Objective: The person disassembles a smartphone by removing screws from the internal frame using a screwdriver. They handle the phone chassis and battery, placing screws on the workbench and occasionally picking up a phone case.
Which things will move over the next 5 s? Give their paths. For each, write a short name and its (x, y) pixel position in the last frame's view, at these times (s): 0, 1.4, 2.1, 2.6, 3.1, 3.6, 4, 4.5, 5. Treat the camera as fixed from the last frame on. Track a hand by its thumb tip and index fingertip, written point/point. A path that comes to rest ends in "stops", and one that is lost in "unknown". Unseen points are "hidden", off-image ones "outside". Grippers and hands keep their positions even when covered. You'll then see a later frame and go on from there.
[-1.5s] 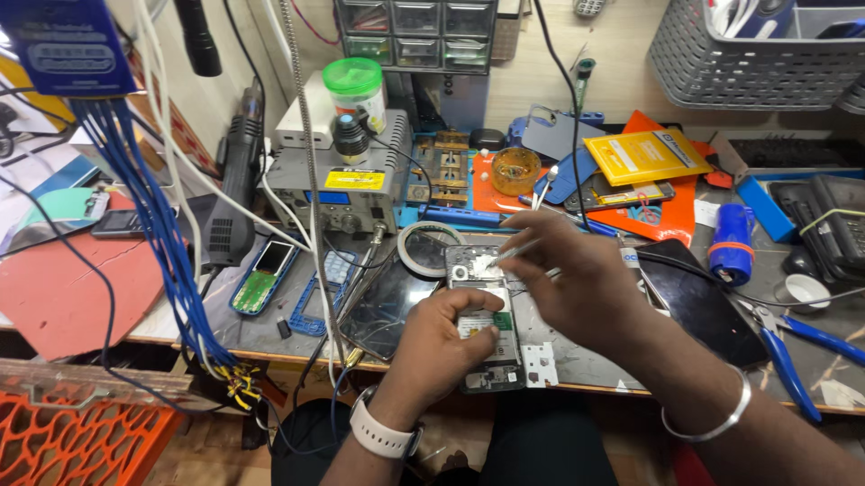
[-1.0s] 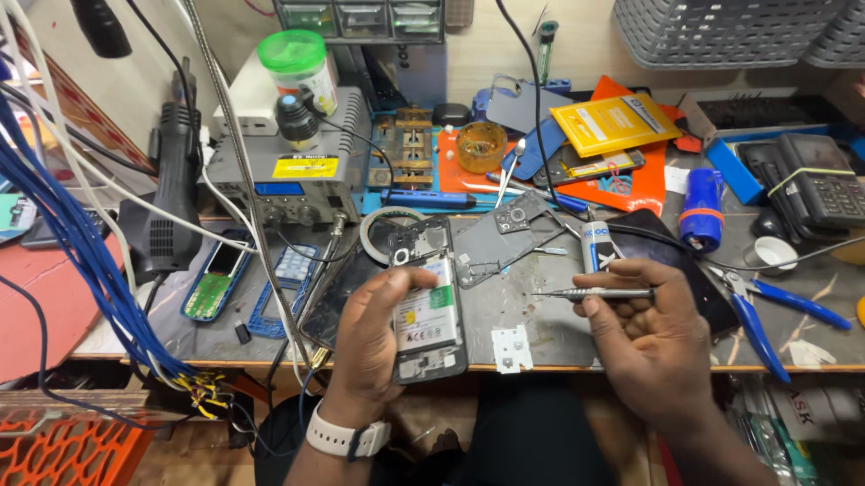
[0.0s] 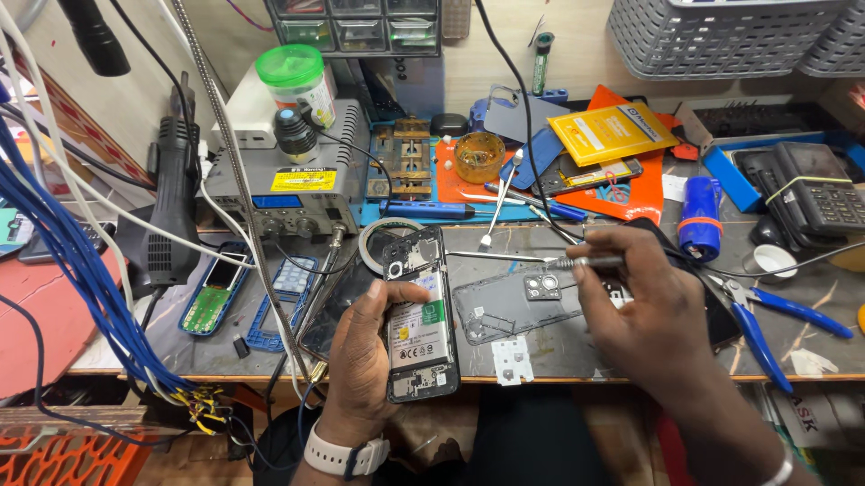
opened smartphone with white battery: (419, 317) (422, 319) (434, 316) (446, 314) (445, 316) (446, 301) (433, 298) (435, 310) (430, 307)
silver precision screwdriver: (584, 262) (593, 223) (592, 221) (550, 282) (553, 288) (616, 277) (526, 198) (527, 142) outside
left hand: (369, 287)/(421, 296) (383, 285)/(430, 300) (409, 288)/(442, 299) (468, 329)/(468, 307) (458, 321)/(461, 320) (466, 283)/(454, 301) (449, 283)/(441, 288) (443, 305)/(435, 302) (441, 310)/(438, 308)
right hand: (581, 271)/(593, 238) (585, 232)/(594, 210) (583, 225)/(599, 198) (550, 286)/(552, 258) (547, 297)/(555, 264) (606, 286)/(626, 252) (528, 208)/(531, 194) (513, 168)/(534, 92) outside

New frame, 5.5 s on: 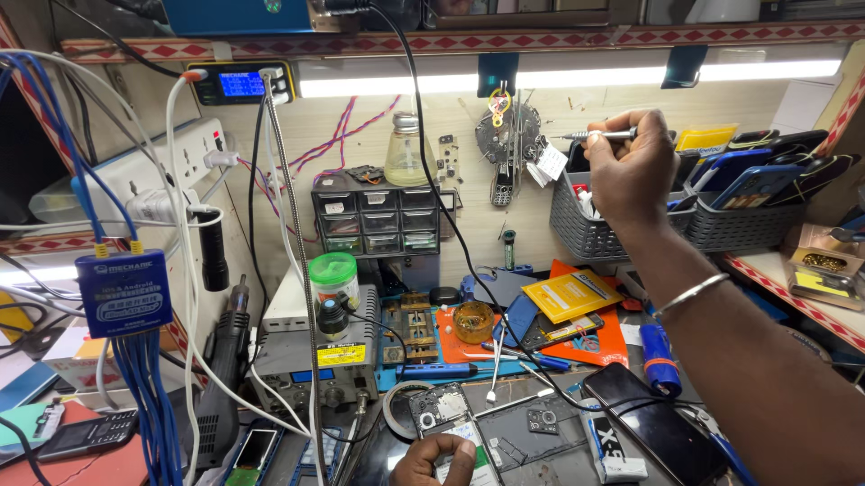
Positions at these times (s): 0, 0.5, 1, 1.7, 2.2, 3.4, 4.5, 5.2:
opened smartphone with white battery: (456, 443) (446, 445) (438, 442) (440, 442) (439, 443) (472, 448) (457, 429) (460, 432)
silver precision screwdriver: (604, 135) (592, 128) (593, 124) (589, 124) (589, 123) (550, 420) (545, 452) (530, 449)
left hand: (466, 445)/(461, 445) (459, 445)/(454, 448) (444, 444)/(440, 448) (446, 441)/(442, 441) (448, 441)/(444, 443) (473, 455)/(456, 400) (454, 443)/(421, 381) (455, 446)/(421, 382)
right hand: (594, 133)/(611, 121) (588, 126)/(607, 117) (590, 122)/(606, 114) (587, 123)/(602, 113) (589, 122)/(604, 114) (542, 431)/(561, 395) (540, 459)/(553, 423) (524, 477)/(523, 429)

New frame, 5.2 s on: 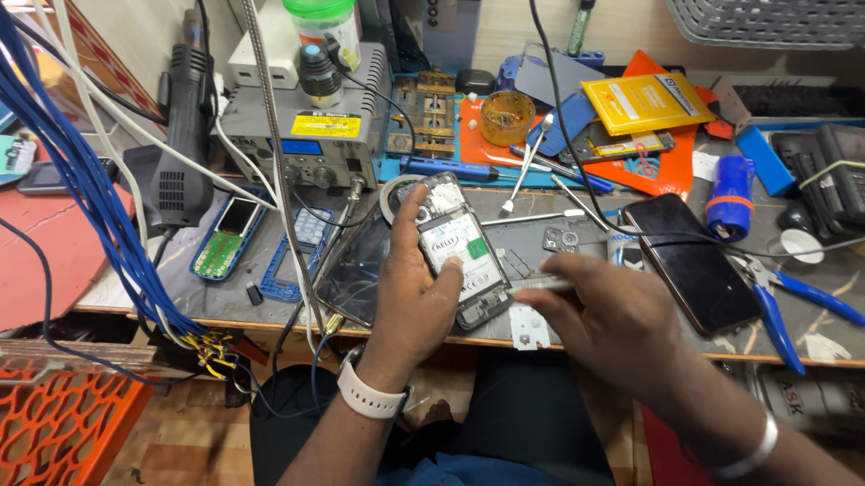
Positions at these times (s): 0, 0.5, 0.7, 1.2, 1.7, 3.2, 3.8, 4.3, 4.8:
opened smartphone with white battery: (459, 252) (454, 259) (460, 255) (412, 363) (388, 373) (492, 340) (500, 339) (511, 348) (524, 378)
silver precision screwdriver: (541, 283) (541, 287) (544, 288) (629, 237) (609, 205) (564, 401) (566, 402) (576, 407) (593, 422)
left hand: (450, 267)/(420, 188) (452, 266)/(417, 190) (454, 270)/(421, 193) (397, 368)/(398, 293) (377, 387)/(340, 304) (414, 328)/(479, 297) (416, 337)/(479, 299) (444, 342)/(493, 305) (491, 358)/(511, 333)
right hand: (525, 311)/(537, 261) (532, 308)/(545, 262) (528, 307)/(542, 262) (610, 257)/(639, 184) (584, 220)/(620, 155) (532, 426)/(536, 362) (536, 433)/(539, 358) (548, 437)/(553, 362) (571, 429)/(580, 364)

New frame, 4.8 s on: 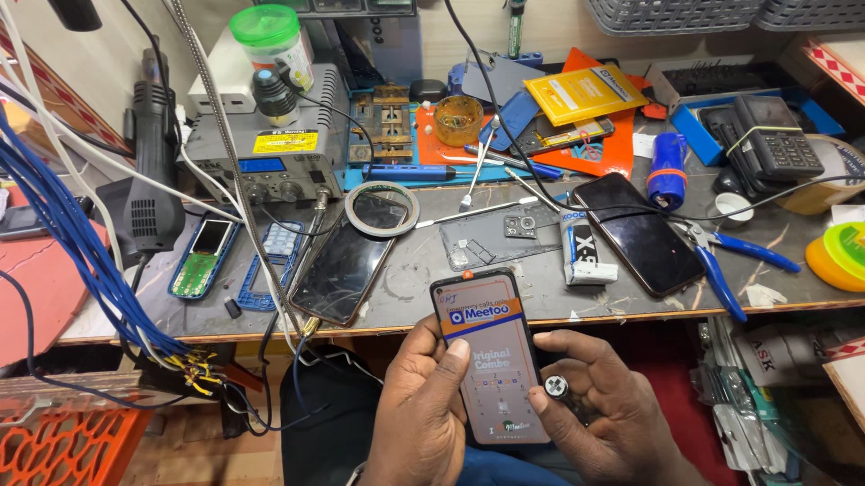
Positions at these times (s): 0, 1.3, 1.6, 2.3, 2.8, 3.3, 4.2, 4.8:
opened smartphone with white battery: (492, 358) (499, 321) (474, 330) (436, 261) stops
silver precision screwdriver: (560, 392) (579, 378) (616, 333) outside outside outside outside outside
left hand: (458, 341)/(476, 318) (498, 350)/(480, 290) (486, 334)/(508, 311) (435, 284)/(432, 227) (439, 286)/(431, 232) (439, 286)/(433, 233) (434, 279)/(428, 228) (432, 278)/(426, 222)
right hand: (540, 401)/(543, 339) (536, 375)/(537, 359) (584, 334)/(568, 328) outside outside outside outside outside

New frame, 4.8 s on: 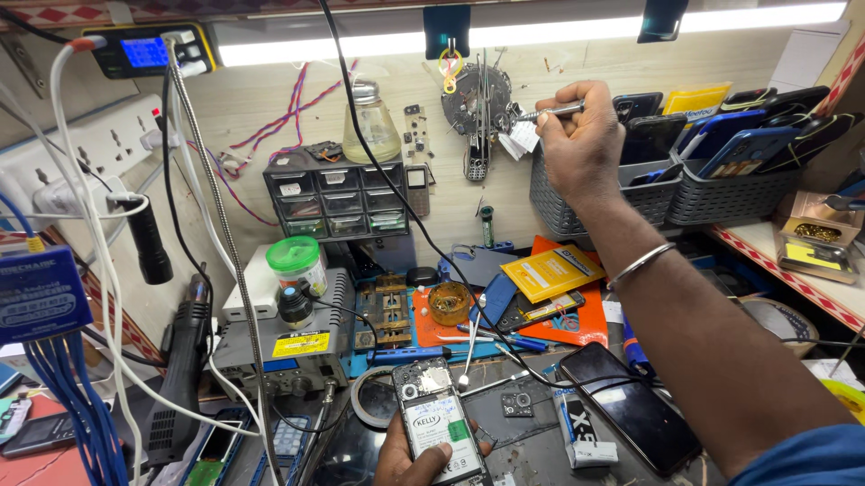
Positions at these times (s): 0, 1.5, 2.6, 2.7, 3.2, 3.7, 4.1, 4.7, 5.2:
opened smartphone with white battery: (439, 428) (442, 415) (438, 408) (437, 405) (437, 409) (438, 422) (438, 421) (440, 413) (441, 410)
silver precision screwdriver: (551, 112) (539, 440) (535, 443) (524, 453) (505, 462) (503, 475) (506, 471) (507, 462) (517, 452)
left hand: (439, 447)/(430, 386) (453, 445)/(381, 376) (450, 440)/(379, 370) (448, 438)/(379, 366) (445, 443)/(378, 372) (447, 450)/(379, 376) (444, 450)/(376, 375) (455, 443)/(444, 378) (455, 439)/(443, 380)
right hand: (550, 115)/(565, 95) (542, 447)/(549, 403) (530, 455)/(543, 415) (517, 468)/(530, 429) outside/(495, 440) outside/(500, 451) outside/(495, 443) outside/(499, 434) (513, 470)/(517, 423)

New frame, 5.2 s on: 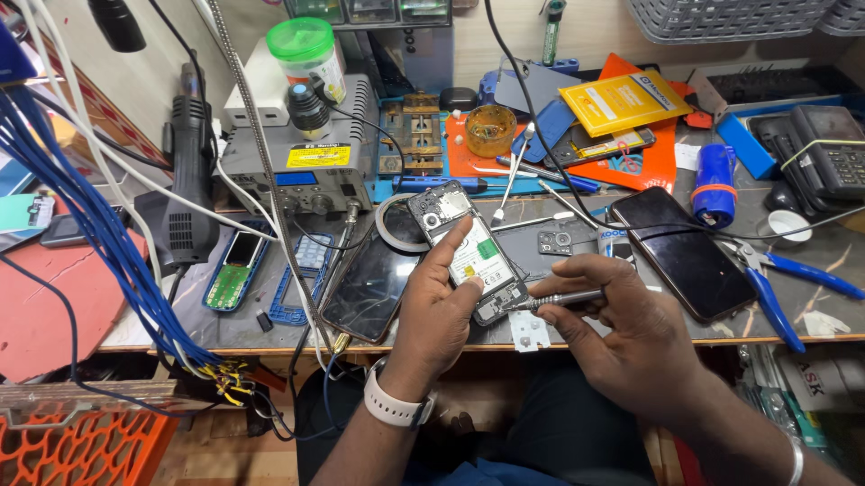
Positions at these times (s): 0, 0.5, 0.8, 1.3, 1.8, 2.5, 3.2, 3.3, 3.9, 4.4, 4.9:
opened smartphone with white battery: (469, 252) (467, 252) (467, 253) (468, 253) (471, 252) (437, 251) (466, 269) (465, 269) (467, 272) stops
silver precision screwdriver: (557, 300) (536, 303) (534, 302) (527, 308) hidden hidden (507, 313) (508, 310) (595, 233) outside outside
left hand: (482, 282)/(474, 221) (480, 284)/(474, 222) (480, 285)/(474, 223) (480, 285)/(474, 224) (477, 293)/(465, 228) (424, 263)/(444, 238) (431, 265)/(467, 233) (440, 266)/(470, 234) (465, 301)/(471, 242) (462, 305)/(463, 247) (461, 305)/(466, 246)
right hand: (548, 316)/(562, 270) (528, 321)/(540, 273) (525, 322)/(538, 273) (517, 326)/(522, 285) (500, 347)/(514, 304) (489, 339)/(480, 295) (506, 336)/(492, 281) (511, 327)/(505, 274) (577, 240)/(606, 199) outside outside

